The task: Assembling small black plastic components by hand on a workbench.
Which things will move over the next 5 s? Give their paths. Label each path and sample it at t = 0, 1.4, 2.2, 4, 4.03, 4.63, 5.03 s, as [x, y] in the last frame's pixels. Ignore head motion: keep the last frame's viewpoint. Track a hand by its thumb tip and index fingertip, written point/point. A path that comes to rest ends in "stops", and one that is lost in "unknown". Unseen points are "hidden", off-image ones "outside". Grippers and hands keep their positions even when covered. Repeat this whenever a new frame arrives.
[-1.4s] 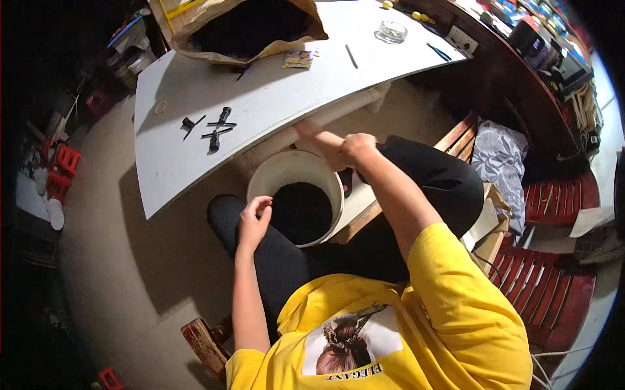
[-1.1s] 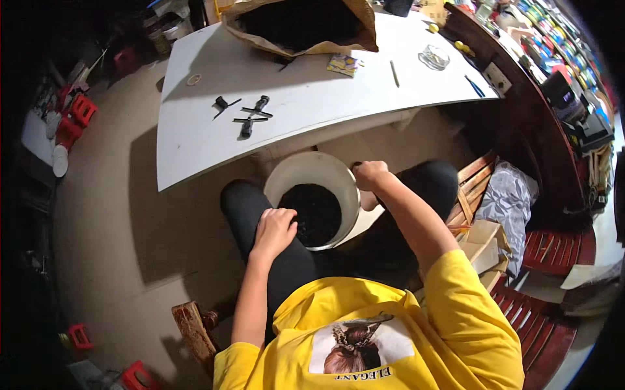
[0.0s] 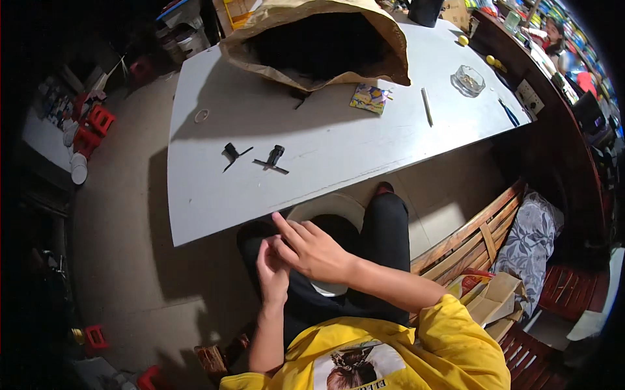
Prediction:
black plastic part: [274, 158] [274, 158] [274, 158] [312, 285] [312, 287] [304, 247] [318, 253]
left hand: [285, 249]/[277, 237] [331, 282]/[334, 264] [330, 297]/[329, 282] [316, 301]/[320, 288] [317, 302]/[320, 290] [312, 260]/[306, 245] [311, 263]/[312, 256]
right hand: [293, 257]/[281, 239] [333, 270]/[339, 271] [333, 286]/[328, 291] [319, 296]/[320, 301] [319, 298]/[320, 301] [316, 260]/[310, 242] [336, 265]/[330, 245]

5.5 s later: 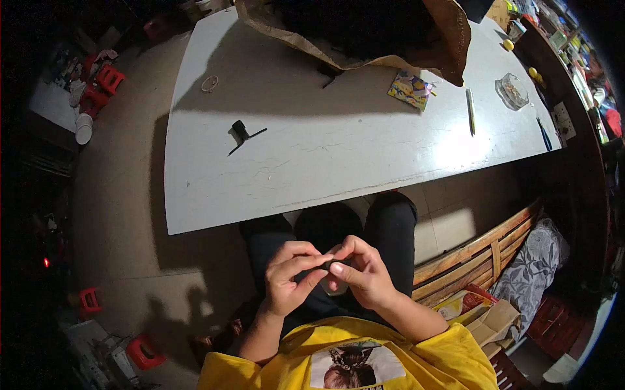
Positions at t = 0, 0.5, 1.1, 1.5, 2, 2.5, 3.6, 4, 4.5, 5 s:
black plastic part: [329, 265] [264, 246] hidden hidden hidden hidden hidden hidden hidden hidden
black plastic part: [240, 132] [240, 132] [284, 255] [303, 278] [313, 303] [311, 307] [309, 254] [268, 249] [270, 272] hidden
black plastic part: [330, 71] [330, 71] [330, 71] [330, 71] [330, 71] [330, 71] [330, 71] [330, 71] [327, 99] [291, 254]
left hand: [329, 272]/[325, 257] [255, 249]/[259, 237] [278, 257]/[280, 245] [308, 280]/[303, 269] [316, 310]/[317, 296] [308, 315]/[309, 299] [311, 263]/[308, 245] [256, 240]/[269, 234] [260, 248]/[260, 259] [265, 249]/[267, 233]
right hand: [334, 266]/[340, 261] [262, 179]/[254, 157] [301, 264]/[306, 268] [312, 274]/[310, 280] [317, 310]/[315, 309] [311, 315]/[304, 312] [314, 258]/[323, 256] [320, 165]/[324, 144] [323, 116]/[324, 110] [300, 261]/[300, 258]

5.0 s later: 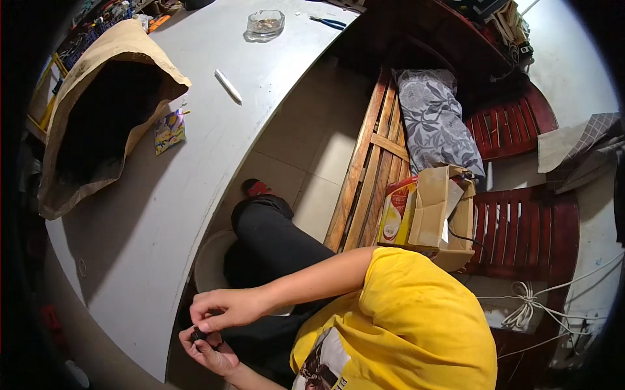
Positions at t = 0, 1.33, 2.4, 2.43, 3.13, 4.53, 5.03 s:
brown paper sack: [105, 117] [105, 117] [105, 117] [105, 117] [105, 117] [114, 135] [116, 135]
black plastic part: [198, 334] [209, 333] [218, 320] [217, 321] hidden hidden hidden
left hand: [195, 343]/[190, 330] [214, 336]/[206, 325] [225, 322]/[216, 318] [225, 321]/[216, 318] [169, 241]/[157, 223] [147, 203]/[136, 196] [152, 202]/[136, 186]
right hand: [205, 334]/[208, 331] [220, 323]/[206, 307] [216, 317]/[228, 313] [216, 315]/[227, 312] outside [127, 144]/[122, 113] [120, 148]/[112, 111]

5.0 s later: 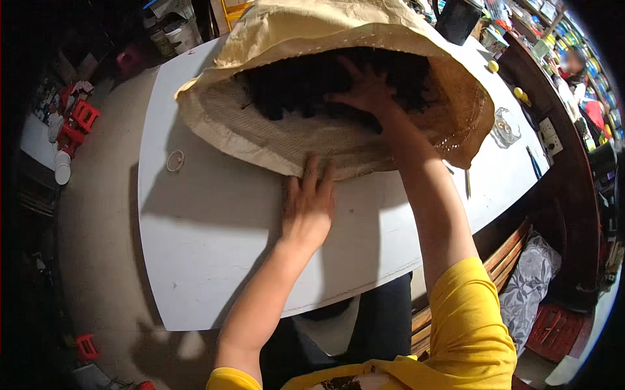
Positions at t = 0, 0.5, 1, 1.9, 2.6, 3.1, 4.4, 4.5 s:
brown paper sack: [332, 86] [337, 74] [349, 98] stops
bunch of black plastic parts: hidden [336, 125] [315, 159] [287, 227] [278, 228] stops
black plastic part: hidden hidden hidden hidden [377, 218] [342, 351] [348, 384] [348, 379]
black plastic part: hidden hidden hidden [388, 193] [381, 210] [373, 224] stops
left hand: [329, 193]/[328, 164] [337, 202]/[349, 177] [344, 207]/[328, 158] [297, 269]/[248, 239] [318, 311]/[322, 299] [333, 357]/[331, 341] outside/[342, 380] [353, 387]/[343, 378]
right hand: [327, 102]/[343, 58] [339, 142]/[333, 101] [324, 177]/[317, 140] [393, 204]/[399, 185] [388, 218]/[375, 199] [360, 360]/[361, 343] [381, 373]/[351, 373] [374, 369]/[350, 369]

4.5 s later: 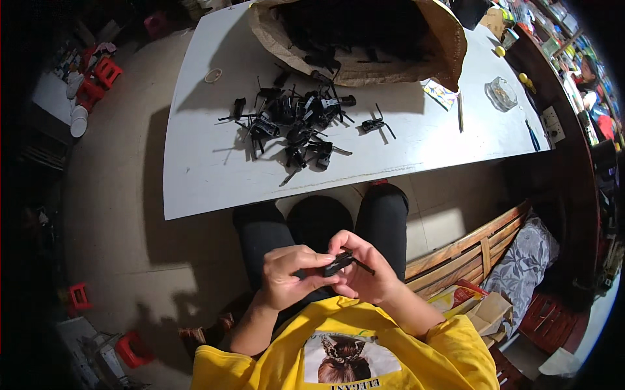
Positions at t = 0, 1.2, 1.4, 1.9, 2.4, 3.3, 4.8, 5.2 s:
black plastic part: [337, 263] [298, 273] [274, 270] hidden hidden hidden hidden hidden
black plastic part: hidden hidden hidden [309, 166] [304, 240] [315, 284] [324, 236] [330, 248]
left hand: [341, 281]/[331, 263] [286, 272]/[293, 266] [276, 248]/[276, 260] [302, 195]/[297, 178] [311, 244]/[307, 226] [312, 285]/[316, 275] [329, 249]/[327, 224] [336, 258]/[325, 244]
right hand: [366, 244]/[340, 253] [310, 173]/[300, 162] [303, 154]/[296, 148] [322, 160]/[324, 159] [316, 248]/[316, 230] [321, 284]/[330, 282] [333, 232]/[334, 233] [341, 231]/[331, 235]

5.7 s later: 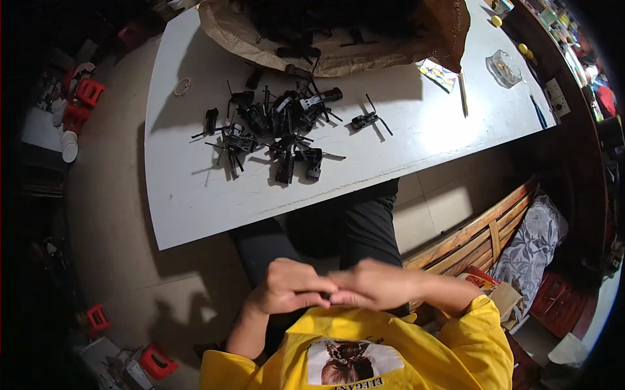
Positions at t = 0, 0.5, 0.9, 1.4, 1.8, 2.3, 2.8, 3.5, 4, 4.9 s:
black plastic part: [364, 120] [358, 155] [320, 260] [331, 244] [332, 257] [326, 289] hidden hidden hidden hidden
black plastic part: [325, 295] [294, 277] hidden hidden hidden hidden hidden hidden hidden hidden
black plastic part: [313, 162] [313, 162] [313, 162] [313, 162] [313, 162] [313, 162] [313, 162] [306, 224] hidden hidden
black plastic part: [285, 167] [285, 167] [285, 167] [285, 167] [285, 167] [285, 167] [285, 167] [277, 171] [263, 176] [256, 181]
left hand: [330, 302]/[329, 286] [300, 252]/[299, 254] [319, 263]/[315, 246] [322, 249]/[323, 229] [332, 264]/[330, 236] [329, 299]/[324, 282] [334, 285]/[333, 258] [283, 174]/[277, 161] [272, 180]/[266, 168] [256, 191]/[248, 180]
right hand: [334, 299]/[335, 289] [373, 171]/[364, 151] [342, 278]/[340, 244] [326, 251]/[331, 240] [335, 239]/[335, 240] [331, 284]/[325, 281] [328, 273]/[326, 260] [316, 258]/[310, 245] [366, 217]/[359, 208] [313, 265]/[311, 260]

